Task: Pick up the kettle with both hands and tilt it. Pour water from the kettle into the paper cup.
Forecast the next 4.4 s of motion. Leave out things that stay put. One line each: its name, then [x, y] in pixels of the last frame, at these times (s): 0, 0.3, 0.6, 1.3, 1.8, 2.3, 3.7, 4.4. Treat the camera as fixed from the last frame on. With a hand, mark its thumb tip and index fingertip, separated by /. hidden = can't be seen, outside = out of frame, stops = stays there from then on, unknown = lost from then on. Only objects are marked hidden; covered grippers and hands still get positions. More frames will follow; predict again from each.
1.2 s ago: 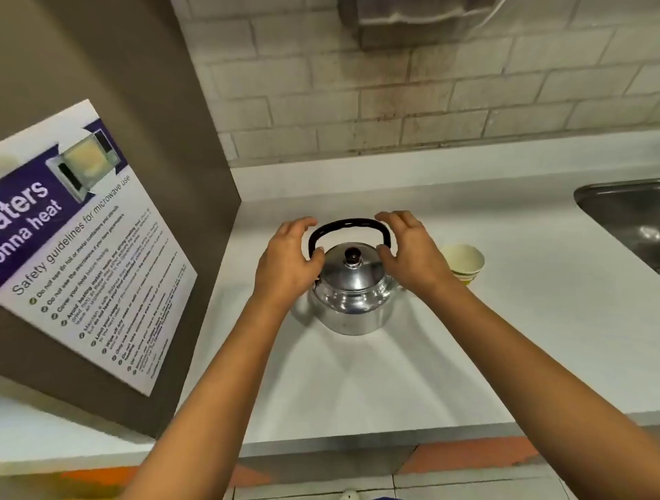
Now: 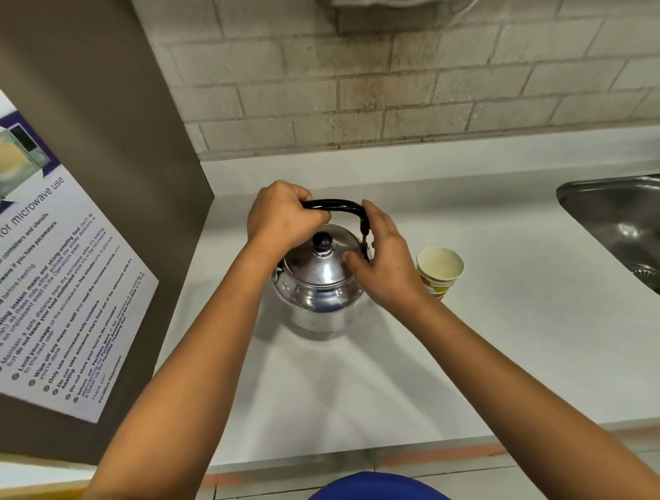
silver kettle with black handle: [322, 276] [328, 270] [342, 268] [357, 258] [366, 246] [368, 239] [363, 233] [362, 230]
left hand: [323, 217]/[313, 224] [328, 208]/[320, 217] [348, 209]/[340, 217] [378, 201]/[375, 203] [397, 191]/[395, 191] [407, 188]/[406, 187] [413, 184]/[413, 182] [416, 183]/[417, 181]
right hand: [348, 251]/[362, 202] [345, 289]/[372, 247] [356, 292]/[381, 258] [363, 285]/[387, 255] [368, 279]/[388, 255] [368, 276]/[386, 254] [365, 272]/[385, 254] [364, 270]/[384, 253]

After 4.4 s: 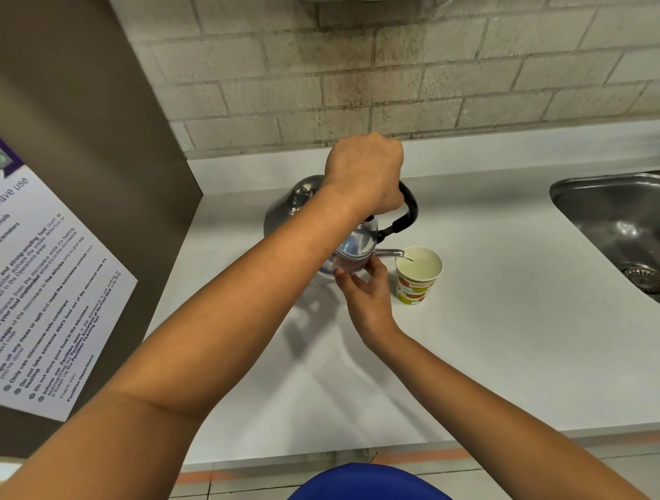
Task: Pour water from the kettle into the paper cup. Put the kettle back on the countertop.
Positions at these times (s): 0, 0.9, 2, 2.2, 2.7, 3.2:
silver kettle with black handle: [334, 230] [335, 229] [323, 260] [318, 265] [302, 279] [299, 290]
left hand: [385, 182]/[385, 180] [389, 183]/[389, 180] [326, 192]/[315, 199] [317, 198]/[306, 208] [296, 216]/[290, 224] [295, 232]/[286, 240]
right hand: [337, 271]/[360, 252] [337, 272]/[360, 253] [362, 199]/[376, 160] [346, 197]/[340, 169] [320, 214]/[307, 196] [316, 231]/[304, 215]

